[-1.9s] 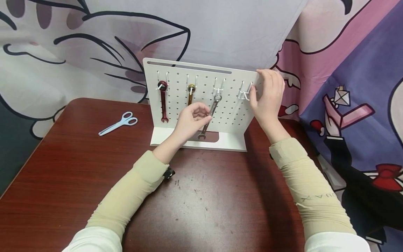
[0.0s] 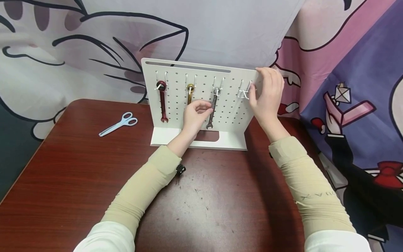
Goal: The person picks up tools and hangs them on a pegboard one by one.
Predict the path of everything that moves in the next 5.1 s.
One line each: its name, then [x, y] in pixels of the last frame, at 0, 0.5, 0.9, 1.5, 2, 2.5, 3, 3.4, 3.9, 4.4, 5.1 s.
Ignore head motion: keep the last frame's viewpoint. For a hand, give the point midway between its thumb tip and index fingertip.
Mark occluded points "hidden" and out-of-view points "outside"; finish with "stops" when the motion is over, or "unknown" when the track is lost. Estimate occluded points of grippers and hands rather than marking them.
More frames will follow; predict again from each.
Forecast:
left hand: [211, 107] [209, 110] [205, 113] [190, 129] [166, 135] [144, 135] [125, 130] [117, 128] [112, 125] stops

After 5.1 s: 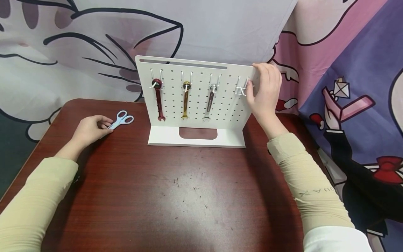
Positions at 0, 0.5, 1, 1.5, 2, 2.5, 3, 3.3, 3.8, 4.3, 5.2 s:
light blue scissors: [116, 124] [115, 125] [114, 125] [122, 125] [134, 125] [133, 123] [152, 125] [166, 122] [186, 120] [209, 115] [228, 105]
left hand: [110, 126] [110, 128] [109, 129] [118, 129] [129, 128] [129, 126] [148, 128] [162, 126] [182, 124] [206, 119] [225, 110]

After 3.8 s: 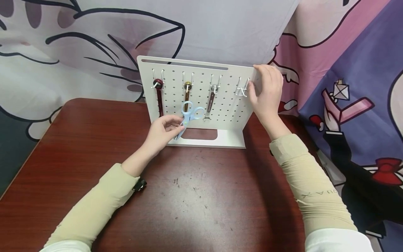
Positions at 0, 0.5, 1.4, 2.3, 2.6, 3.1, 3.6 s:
light blue scissors: [186, 120] [210, 116] [228, 106] [230, 103] [231, 103] [236, 102] [236, 102]
left hand: [183, 124] [207, 120] [226, 110] [227, 108] [226, 107] [226, 111] unknown

